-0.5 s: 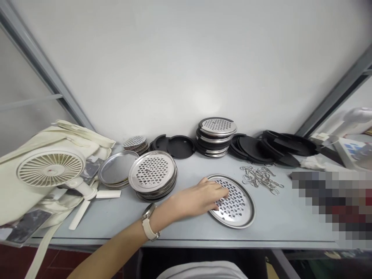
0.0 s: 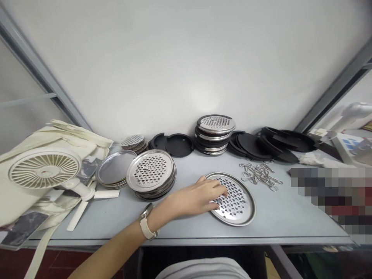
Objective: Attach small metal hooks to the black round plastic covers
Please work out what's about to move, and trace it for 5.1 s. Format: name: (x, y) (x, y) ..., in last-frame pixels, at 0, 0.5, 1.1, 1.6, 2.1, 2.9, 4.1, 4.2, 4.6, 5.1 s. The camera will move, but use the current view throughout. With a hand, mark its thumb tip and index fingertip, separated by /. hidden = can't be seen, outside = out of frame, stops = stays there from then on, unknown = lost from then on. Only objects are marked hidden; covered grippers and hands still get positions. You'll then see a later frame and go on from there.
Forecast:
round metal tray with toothed insert: (230, 199) (228, 198) (226, 198) (228, 200) (225, 199) (222, 195) stops
perforated round metal lid: (150, 170) (150, 170) (150, 170) (150, 170) (150, 170) (150, 170) (147, 161) (150, 147) (225, 154) (224, 184)
left hand: (221, 206)/(224, 203) (205, 180)/(207, 178) (202, 179)/(202, 180) (203, 178)/(203, 180) (204, 179)/(203, 181) (206, 180)/(201, 176) unknown

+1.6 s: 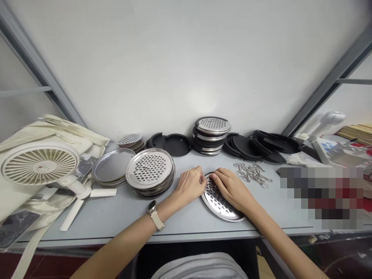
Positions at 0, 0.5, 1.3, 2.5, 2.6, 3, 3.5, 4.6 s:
perforated round metal lid: (149, 169) (149, 169) (149, 169) (147, 159) (151, 145) (224, 152) (220, 183) (218, 185)
right hand: (213, 176)/(213, 185) (215, 175)/(209, 180) (240, 164)/(228, 169) (166, 160)/(168, 169) (171, 151)/(170, 156) (243, 145)/(247, 149) (245, 175)/(243, 185) (239, 180)/(238, 178)

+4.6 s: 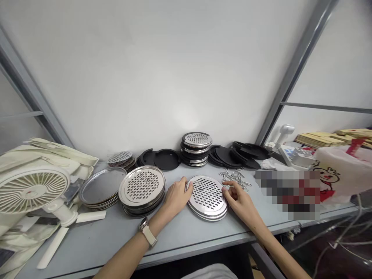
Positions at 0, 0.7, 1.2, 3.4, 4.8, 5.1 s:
round metal tray with toothed insert: (208, 201) (208, 201) (208, 201) (217, 205) (228, 224) (211, 215)
perforated round metal lid: (207, 195) (207, 197) (209, 202) (214, 202) (226, 220) (210, 211)
black round plastic cover: (166, 160) (166, 160) (166, 160) (165, 160) (194, 206) (194, 200)
left hand: (191, 184)/(189, 188) (189, 184)/(188, 188) (189, 186)/(188, 192) (171, 148)/(169, 145) (187, 208)/(190, 190) (179, 217)/(189, 196)
right hand: (223, 187)/(223, 186) (224, 191)/(225, 189) (226, 192)/(226, 189) (232, 182)/(231, 180) (241, 199)/(237, 196) (226, 202)/(226, 197)

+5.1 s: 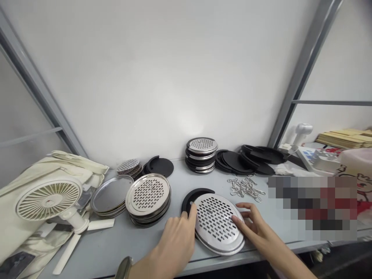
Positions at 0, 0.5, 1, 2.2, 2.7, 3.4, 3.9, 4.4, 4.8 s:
round metal tray with toothed insert: (219, 226) (209, 212) (202, 212) hidden hidden hidden hidden hidden hidden
perforated round metal lid: (219, 222) (209, 208) (202, 209) (208, 207) hidden hidden hidden hidden hidden
left hand: (184, 228)/(195, 205) (182, 217)/(184, 202) (171, 225)/(184, 202) (182, 222)/(178, 200) (186, 221)/(181, 198) (199, 242)/(200, 214) (199, 244)/(205, 222) stops
right hand: (234, 213)/(234, 207) (221, 223)/(220, 195) (211, 229)/(209, 197) (231, 205)/(225, 218) (221, 206)/(217, 196) (238, 198)/(234, 195) (261, 174)/(256, 174) (261, 176)/(256, 174) (263, 176)/(258, 177)

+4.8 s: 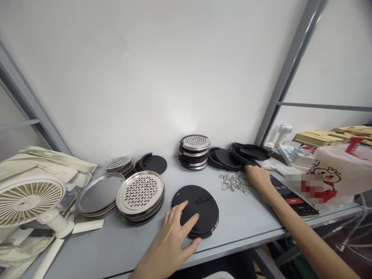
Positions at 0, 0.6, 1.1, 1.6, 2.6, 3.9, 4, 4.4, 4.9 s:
small metal hook: (244, 170) (242, 170) (245, 167) (244, 169) (240, 175) (247, 175) (246, 174) (244, 173) (211, 187)
right hand: (251, 171)/(246, 173) (244, 174)/(246, 174) (248, 169)/(250, 172) (246, 171)/(247, 174) (241, 176)/(245, 175) (250, 172)/(247, 170) (249, 173)/(246, 171) (247, 173)/(244, 169) (214, 187)/(214, 189)

